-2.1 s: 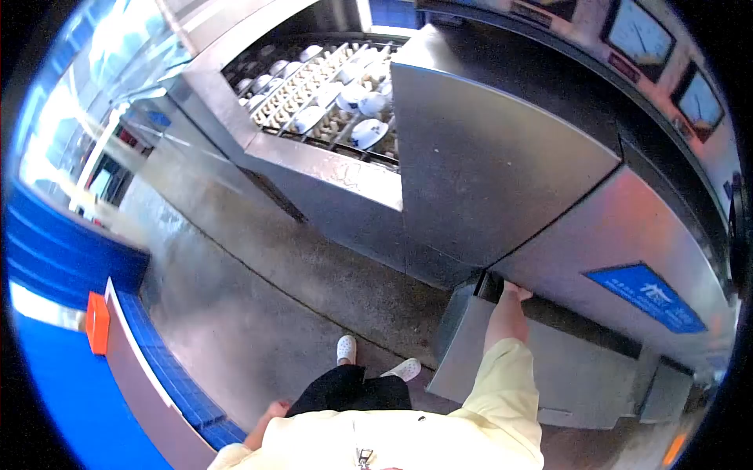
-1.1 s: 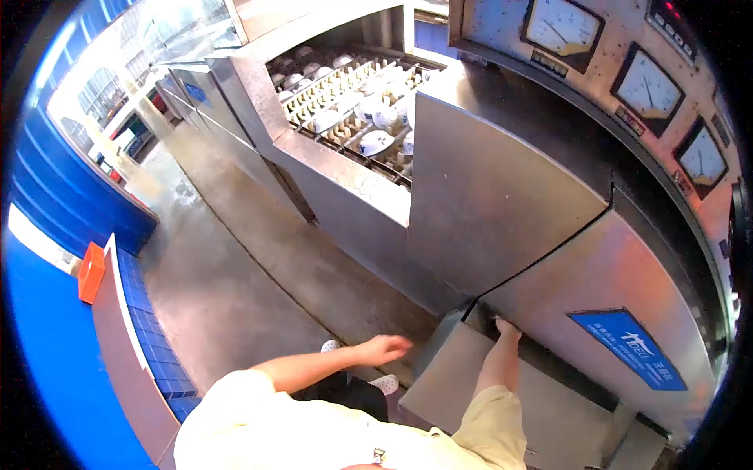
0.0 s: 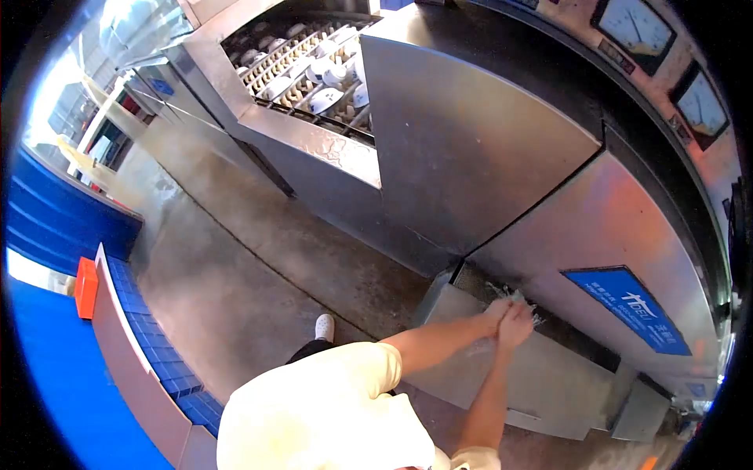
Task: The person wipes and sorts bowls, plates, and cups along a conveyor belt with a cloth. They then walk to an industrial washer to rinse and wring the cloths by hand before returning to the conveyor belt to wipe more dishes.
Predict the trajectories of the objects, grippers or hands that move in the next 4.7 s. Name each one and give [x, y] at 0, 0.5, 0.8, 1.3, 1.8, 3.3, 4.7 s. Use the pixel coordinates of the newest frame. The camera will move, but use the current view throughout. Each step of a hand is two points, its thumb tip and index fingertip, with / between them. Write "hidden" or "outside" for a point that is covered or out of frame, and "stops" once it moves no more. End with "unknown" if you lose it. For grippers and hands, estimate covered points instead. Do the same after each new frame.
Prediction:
green and pink cloth: [515, 308] [519, 327] [526, 309] hidden hidden [520, 327] [135, 245]
left hand: [518, 298]/[520, 308] [521, 313]/[522, 327] [553, 328]/[538, 306] [480, 353]/[491, 333] [434, 344]/[440, 340] [531, 332]/[528, 331] [131, 249]/[134, 245]
right hand: [516, 301]/[517, 308] [528, 305]/[530, 304] [551, 328]/[537, 314] [515, 275]/[515, 262] [516, 264]/[516, 251] [532, 307]/[526, 303] [137, 236]/[138, 232]

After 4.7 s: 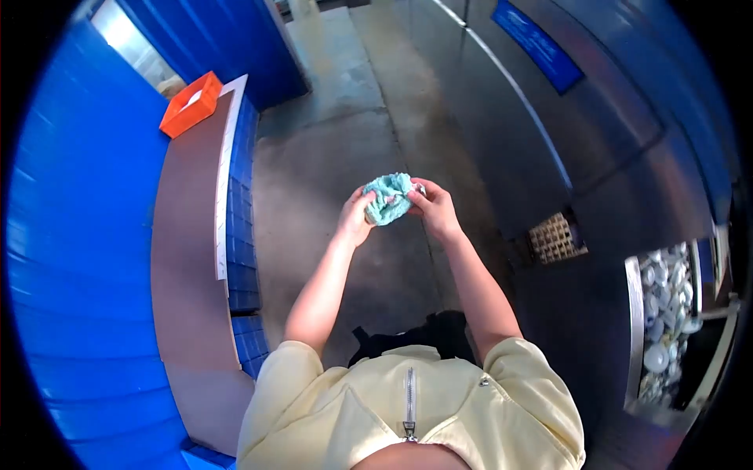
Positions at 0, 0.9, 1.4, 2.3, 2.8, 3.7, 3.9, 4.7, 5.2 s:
green and pink cloth: [388, 197] [345, 24] [354, 3] outside outside outside outside outside outside
left hand: [375, 194]/[380, 189] [329, 23]/[325, 21] [369, 1]/outside outside outside outside outside [242, 0]/[241, 1] outside
right hand: [410, 193]/[408, 182] [370, 14]/[370, 12] outside outside outside outside outside outside outside

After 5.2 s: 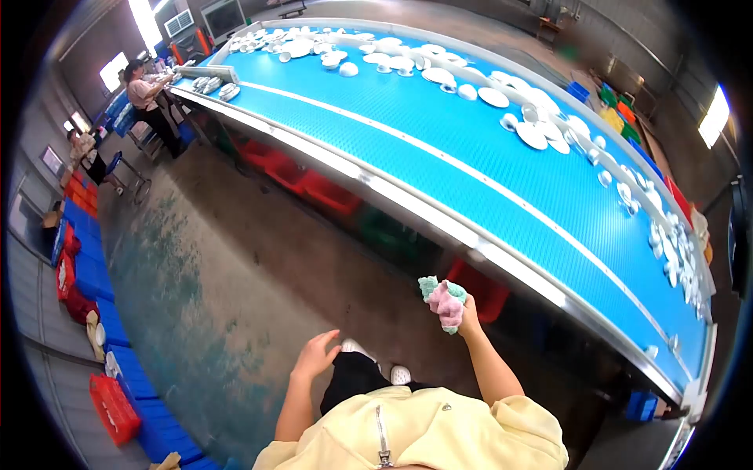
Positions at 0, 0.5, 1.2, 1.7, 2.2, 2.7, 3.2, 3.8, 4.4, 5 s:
green and pink cloth: [445, 302] [466, 224] [483, 210] [509, 233] [538, 270] [560, 265] [581, 282] [606, 299] [652, 314] [647, 332]
white plate with blue pattern: hidden [405, 40] [405, 40] [465, 52] [432, 61] [512, 123] [648, 360] stops
white plate with blue pattern: hidden hidden [545, 127] [545, 127] [545, 127] [545, 127] [544, 125] [597, 233] [622, 300] [626, 327]
white plate with blue pattern: hidden hidden [545, 126] [545, 126] [545, 126] [545, 126] [545, 123] [591, 217] [610, 265] [622, 287]
left hand: [339, 347]/[337, 332] [370, 166]/[372, 151] [427, 88]/[433, 78] [442, 76]/[449, 71] [409, 64]/[405, 59] [495, 129]/[494, 129] [546, 128]/[550, 122] [595, 212]/[593, 210] [627, 291]/[631, 275] [638, 318]/[643, 299]
right hand: [447, 294]/[440, 295] [471, 220]/[471, 219] [486, 211]/[492, 208] [516, 229]/[518, 234] [541, 266]/[547, 270] [570, 262]/[570, 265] [588, 281]/[589, 283] [612, 299]/[613, 299] [656, 316]/[659, 316] [649, 330]/[648, 334]

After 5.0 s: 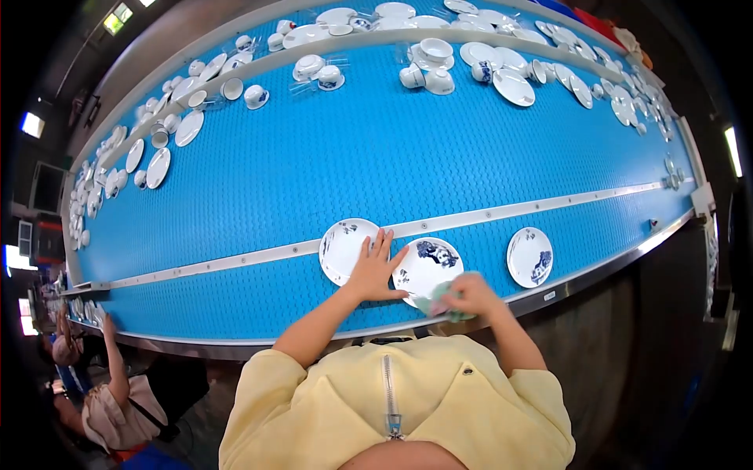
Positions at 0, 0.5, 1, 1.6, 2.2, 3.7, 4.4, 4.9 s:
green and pink cloth: [446, 301] [521, 246] [490, 233] [459, 227] [495, 202] [595, 237] [626, 225] [651, 200]
white plate with blue pattern: [428, 271] [469, 270] [500, 272] stops
white plate with blue pattern: [352, 253] [390, 266] [541, 268] stops
white bowl: [309, 67] [309, 67] [309, 67] [329, 126] [400, 195] [556, 265] stops
white cup with blue pattern: [329, 78] [329, 78] [329, 78] [329, 78] [329, 78] [329, 78] [328, 163] [568, 195]
left hand: [405, 294]/[406, 247] [459, 295]/[458, 256] [307, 89]/[302, 71] [340, 126]/[323, 103] [375, 175]/[400, 168] [548, 231]/[530, 218] [353, 155]/[336, 149] [582, 186]/[586, 178]
right hand: [446, 299]/[454, 297] [515, 261]/[522, 248] [490, 240]/[494, 235] [454, 240]/[459, 231] [491, 216]/[491, 188] [595, 254]/[597, 239] [635, 221]/[627, 217] [661, 202]/[644, 184]

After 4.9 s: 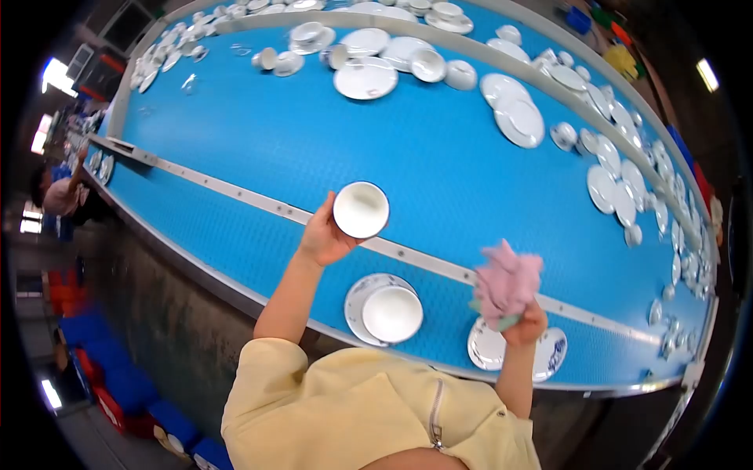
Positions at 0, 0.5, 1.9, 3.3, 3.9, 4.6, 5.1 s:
green and pink cloth: [506, 286] [541, 332] [646, 370] [642, 365] [660, 378] [655, 382] [639, 378]
white cup with blue pattern: [361, 210] [471, 296] [383, 293] stops
white bowl: hidden [657, 316] [657, 316] [615, 303] [572, 345] [583, 342] [562, 357]
white bowl: hidden hidden [693, 342] [663, 353] [650, 380] [657, 387] [583, 371]
left hand: [330, 190]/[366, 188] [532, 342]/[532, 312] [616, 360]/[627, 336] [651, 315]/[650, 306] [629, 362]/[627, 354] [646, 363]/[644, 357] [640, 368]/[634, 361]
right hand: [527, 303]/[511, 252] [502, 338]/[501, 320] [643, 376]/[646, 371] [668, 363]/[664, 343] [655, 383]/[659, 372] [652, 386]/[652, 375] [640, 384]/[634, 380]

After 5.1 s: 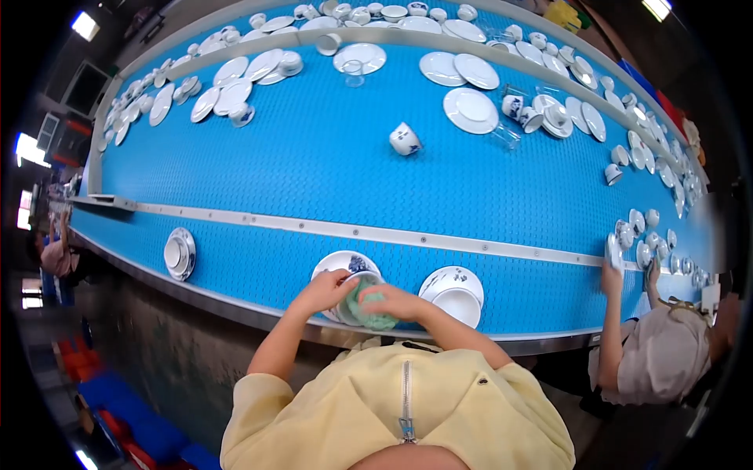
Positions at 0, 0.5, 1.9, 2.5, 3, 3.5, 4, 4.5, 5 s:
green and pink cloth: [372, 303] [532, 250] [599, 271] [606, 263] [618, 281] [648, 305] [657, 308] [664, 301] [677, 296]
white bowl: [356, 298] [456, 316] stops
white cup with blue pattern: [405, 140] [426, 144] [457, 318] stops
white cup with blue pattern: [513, 107] [513, 107] [513, 107] [587, 197] [641, 287] [660, 312] [680, 310] [696, 303] [696, 303]
white cup with blue pattern: [531, 120] [531, 120] [531, 120] [578, 211] [594, 250] [605, 282] [605, 282] [635, 279] [662, 293]
left hand: [356, 281]/[354, 270] [432, 162]/[422, 135] [548, 196]/[534, 168] [583, 205]/[583, 192] [622, 297]/[633, 275] [654, 303]/[644, 301] [635, 308]/[645, 301] [663, 294]/[667, 276] [679, 301]/[688, 289]
right hand: [364, 315]/[362, 307] [517, 251]/[519, 247] [603, 251]/[596, 262] [612, 253]/[603, 253] [616, 270]/[617, 264] [644, 302]/[645, 290] [659, 300]/[653, 298] [663, 309]/[665, 303] [679, 293]/[674, 289]

